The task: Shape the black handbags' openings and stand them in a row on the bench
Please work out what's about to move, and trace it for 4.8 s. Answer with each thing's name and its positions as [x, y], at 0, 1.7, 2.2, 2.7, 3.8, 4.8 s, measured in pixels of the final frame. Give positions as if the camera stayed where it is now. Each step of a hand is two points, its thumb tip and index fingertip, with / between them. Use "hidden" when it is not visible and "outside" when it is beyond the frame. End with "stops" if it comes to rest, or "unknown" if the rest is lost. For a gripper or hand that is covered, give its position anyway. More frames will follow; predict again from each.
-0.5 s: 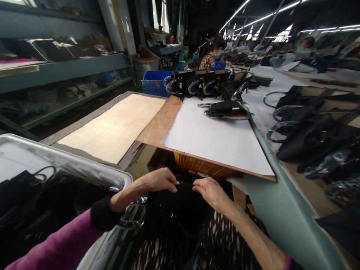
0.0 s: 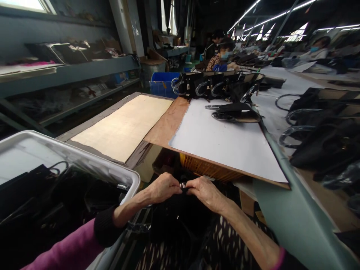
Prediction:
black handbag with plastic-wrapped handles: [177, 221] [224, 237] [184, 211] [178, 227] [180, 232] [180, 229]
left hand: [180, 191]/[176, 197] [177, 216]/[185, 209] [164, 191]/[171, 176] [165, 198]/[175, 185] [180, 197]/[179, 200] [178, 194]/[177, 196]

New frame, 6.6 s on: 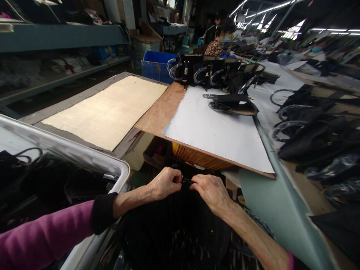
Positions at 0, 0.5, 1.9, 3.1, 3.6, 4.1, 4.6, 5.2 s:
black handbag with plastic-wrapped handles: [177, 219] [179, 220] [194, 228] [194, 228] [194, 223] [187, 225] [182, 225] [181, 225]
left hand: [177, 186]/[176, 187] [184, 187]/[180, 184] [191, 192]/[191, 188] [194, 190]/[190, 194] [192, 203]/[190, 184] [160, 208]/[166, 201] [161, 211]/[165, 205] [162, 203]/[164, 200]
right hand: [192, 185]/[195, 189] [191, 185]/[187, 189] [217, 196]/[228, 203] [202, 189]/[206, 195] [199, 188]/[200, 194] [197, 188]/[204, 195] [186, 193]/[183, 189] [183, 189]/[184, 196]

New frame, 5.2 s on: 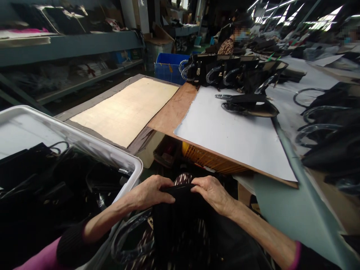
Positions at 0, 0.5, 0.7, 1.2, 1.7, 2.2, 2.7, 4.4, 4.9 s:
black handbag with plastic-wrapped handles: [191, 224] [193, 225] [192, 224] [191, 225] [188, 226] [187, 229] [184, 231] [185, 177] [168, 195]
left hand: [174, 200]/[175, 198] [182, 193]/[179, 195] [184, 192]/[177, 195] [185, 191]/[176, 195] [169, 197]/[169, 200] [169, 197]/[169, 202] [168, 198]/[167, 204] [132, 193]/[137, 192] unknown
right hand: [193, 188]/[194, 196] [194, 189]/[192, 194] [193, 190]/[192, 194] [189, 188]/[187, 194] [190, 187]/[193, 195] [180, 190]/[184, 197] [178, 193]/[182, 199] unknown

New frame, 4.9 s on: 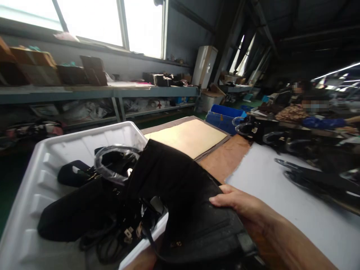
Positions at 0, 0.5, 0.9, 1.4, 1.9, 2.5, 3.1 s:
black handbag with plastic-wrapped handles: [237, 247] [222, 256] outside outside outside outside outside

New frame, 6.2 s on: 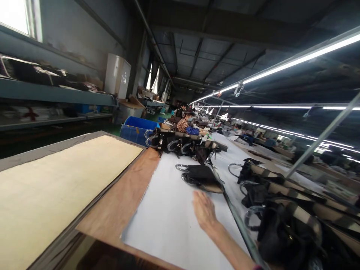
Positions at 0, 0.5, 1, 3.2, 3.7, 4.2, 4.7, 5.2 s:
black handbag with plastic-wrapped handles: [203, 178] [202, 178] [210, 251] outside outside outside outside outside
right hand: [196, 200]/[191, 197] [214, 175]/[208, 175] unknown

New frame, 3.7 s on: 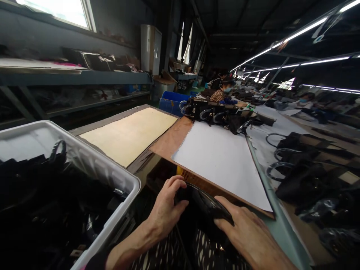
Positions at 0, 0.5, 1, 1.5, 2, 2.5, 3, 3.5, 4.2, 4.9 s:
black handbag with plastic-wrapped handles: [202, 225] [203, 224] [205, 230] [209, 240] [206, 242] [205, 240] [197, 246] [199, 243] stops
left hand: [184, 200]/[186, 190] [183, 199]/[184, 197] [185, 212]/[195, 190] [203, 220]/[209, 209] [201, 216]/[209, 221] [194, 204]/[195, 207] [184, 208]/[183, 209] [184, 206]/[182, 207] [184, 208]/[183, 208] [186, 209]/[183, 210]
right hand: [221, 217]/[214, 199] [221, 219]/[216, 201] [223, 222]/[216, 206] [218, 224]/[212, 214] [217, 225]/[213, 207] [221, 222]/[215, 215] [211, 222]/[206, 220] [211, 218]/[208, 219] [210, 219]/[208, 215] [210, 216]/[208, 221]

